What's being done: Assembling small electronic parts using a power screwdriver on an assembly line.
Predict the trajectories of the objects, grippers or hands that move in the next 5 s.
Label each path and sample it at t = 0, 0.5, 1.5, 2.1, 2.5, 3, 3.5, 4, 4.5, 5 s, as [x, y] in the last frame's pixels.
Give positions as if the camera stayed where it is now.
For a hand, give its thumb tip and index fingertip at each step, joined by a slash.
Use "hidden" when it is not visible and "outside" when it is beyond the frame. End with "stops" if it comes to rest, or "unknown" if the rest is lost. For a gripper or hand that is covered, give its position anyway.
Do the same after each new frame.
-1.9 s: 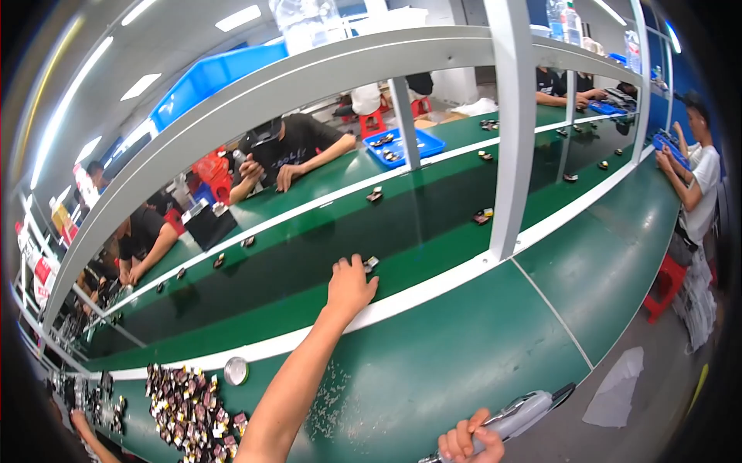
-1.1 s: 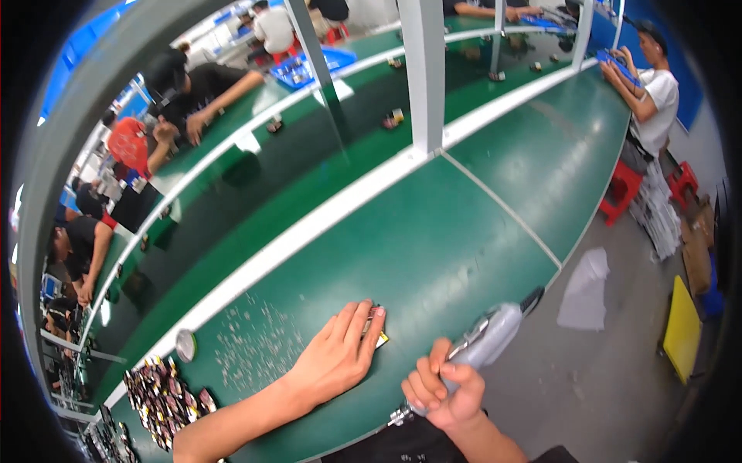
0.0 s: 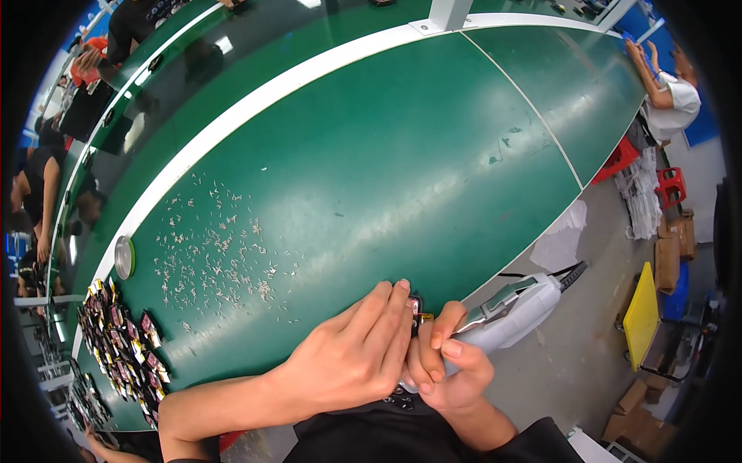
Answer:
silver power screwdriver: [499, 318] [585, 272] [554, 260] [504, 263] [500, 263] [497, 269] [490, 266] [501, 348] [480, 367] [488, 334]
small black and pink electronic part: [415, 313] [421, 317] [416, 310] [108, 331] hidden hidden hidden hidden hidden hidden
tiny silver screw: hidden hidden hidden hidden hidden [170, 296] [243, 347] [324, 408] [333, 410] [321, 393]
left hand: [381, 339]/[399, 305] [382, 343]/[396, 312] [376, 356]/[390, 314] [119, 349]/[102, 336] [163, 324]/[151, 307] [168, 311]/[164, 300] [237, 357]/[233, 348] [324, 404]/[326, 400] [332, 408]/[333, 407] [317, 391]/[324, 363]
right hand: [450, 343]/[441, 339] [584, 264]/[567, 268] [486, 291]/[501, 284] [495, 259]/[495, 257] [493, 250]/[488, 252] [494, 257]/[487, 257] [485, 256]/[474, 254] [528, 352]/[513, 337] [495, 371]/[479, 358] [493, 327]/[477, 327]

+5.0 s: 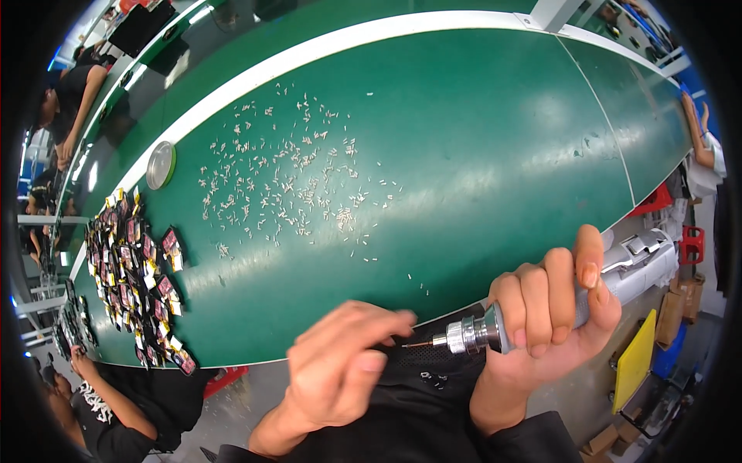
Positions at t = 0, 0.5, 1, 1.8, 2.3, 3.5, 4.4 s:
silver power screwdriver: [597, 289] [566, 238] [577, 222] [582, 261] [555, 295] [648, 243] [643, 260]
small black and pink electronic part: outside outside outside [565, 201] [545, 248] [507, 263] [487, 283]
tiny silver screw: [407, 346] [423, 293] [433, 314] [452, 354] [420, 376] hidden hidden
left hand: [392, 345]/[399, 316] [313, 55]/[311, 44] [363, 10]/outside [438, 255]/[475, 209] [449, 264]/[473, 232] [455, 304]/[474, 271] [460, 314]/[466, 282]
right hand: [602, 283]/[589, 282] [562, 220]/[553, 221] [549, 227]/[540, 222] [558, 269]/[550, 271] [518, 304]/[513, 302] [642, 229]/[624, 235] [601, 295]/[596, 277]

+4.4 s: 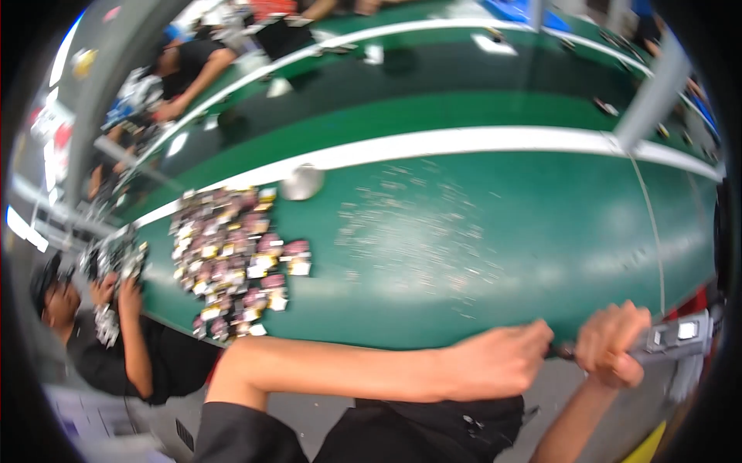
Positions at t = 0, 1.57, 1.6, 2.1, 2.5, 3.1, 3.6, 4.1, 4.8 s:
silver power screwdriver: [649, 340] [606, 336] [607, 335] [610, 332] [613, 359] [611, 368] [609, 369] [607, 367] [611, 329]
tiny silver screw: hidden hidden hidden [419, 350] [469, 376] [474, 395] [475, 396] [483, 394] [503, 350]
left hand: [517, 372]/[529, 349] [322, 244]/[319, 242] [321, 246]/[318, 244] [409, 343]/[407, 344] [460, 374]/[460, 372] [467, 382]/[467, 395] [470, 385]/[469, 400] [482, 387]/[474, 394] [489, 172]/[488, 172]
right hand: [619, 360]/[618, 351] [614, 324]/[608, 325] [614, 323]/[607, 325] [618, 319]/[613, 317] [627, 352]/[620, 350] [626, 356]/[614, 359] [621, 359]/[614, 354] [620, 359]/[610, 361] [606, 319]/[598, 319]

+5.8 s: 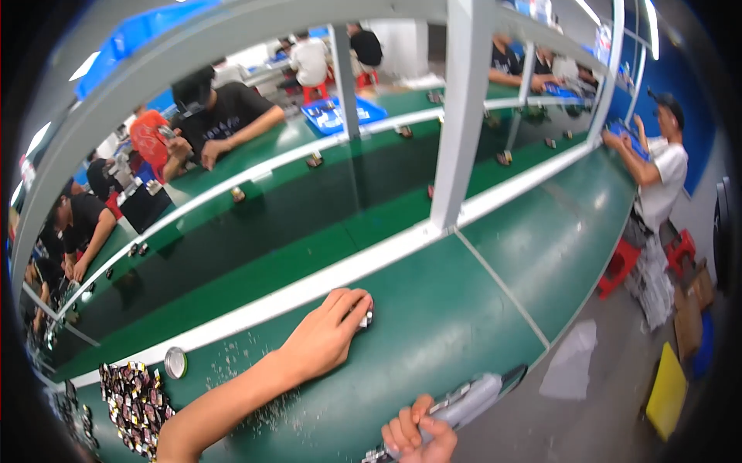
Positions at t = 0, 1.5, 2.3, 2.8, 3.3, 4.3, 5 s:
silver power screwdriver: [454, 410] [501, 436] [472, 431] [475, 431] [471, 427] [453, 435] [452, 435]
small black and pink electronic part: [366, 316] [391, 447] [393, 444] [394, 444] [395, 444] hidden [395, 443]
left hand: [351, 325]/[369, 300] outside/[389, 446] stops
right hand: [426, 414]/[417, 415] [498, 437]/[489, 439] [464, 432]/[464, 430] [476, 429]/[474, 429] [474, 423]/[470, 425] [448, 437]/[453, 434] [447, 436]/[453, 433]

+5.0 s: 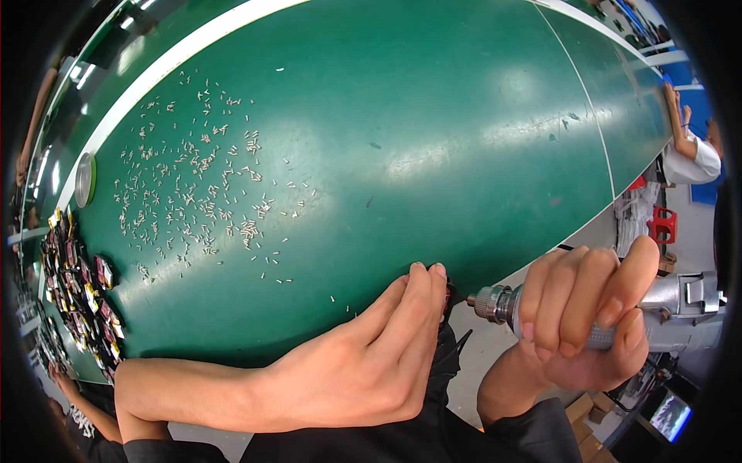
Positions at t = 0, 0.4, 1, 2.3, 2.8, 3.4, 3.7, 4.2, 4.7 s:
silver power screwdriver: [632, 316] [634, 335] [634, 275] [561, 242] [565, 246] [582, 348] [577, 355] [577, 313] [543, 249]
tiny silver screw: hidden hidden hidden [150, 261] [201, 309] [332, 390] [329, 391] [352, 371] [348, 315]
left hand: [401, 326]/[413, 297] [397, 328]/[415, 299] [384, 336]/[395, 289] [149, 275]/[140, 263] [205, 329]/[201, 332] [314, 389]/[333, 387] [314, 390]/[335, 388] [335, 356]/[342, 338] [216, 22]/[200, 13]
right hand: [636, 318]/[615, 307] [609, 339]/[591, 320] [618, 291]/[612, 269] [566, 224]/[557, 226] [571, 225]/[559, 226] [607, 332]/[585, 338] [596, 340]/[574, 344] [593, 294]/[576, 301] [535, 229]/[523, 230]

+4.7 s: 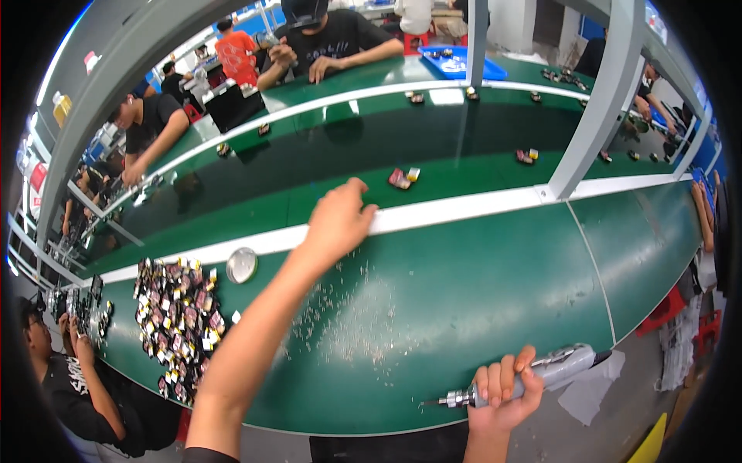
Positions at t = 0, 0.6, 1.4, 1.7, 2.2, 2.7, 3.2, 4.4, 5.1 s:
silver power screwdriver: [536, 376] [535, 368] [545, 416] [534, 421] [522, 419] [527, 413] [527, 416] [601, 387] [590, 392]
small black and pink electronic part: [402, 178] [403, 167] [479, 350] [477, 361] [486, 376] [495, 392] [496, 393] [495, 402] [492, 404]
tiny silver screw: [422, 404] [430, 406] [436, 457] [429, 461] [418, 458] hidden hidden hidden hidden
left hand: [373, 209]/[362, 195] [394, 182]/[405, 164] [465, 368]/[492, 348] [465, 370]/[476, 356] [463, 379]/[475, 363] [464, 402]/[481, 387] [455, 412]/[479, 391] [446, 425]/[475, 399] [454, 419]/[476, 401]
right hand: [532, 366]/[525, 367] [520, 363]/[514, 365] [535, 416]/[527, 417] [521, 424]/[514, 426] [499, 422]/[491, 423] [500, 417]/[492, 418] [495, 421]/[487, 419] [594, 382]/[585, 381] [554, 395]/[557, 396]

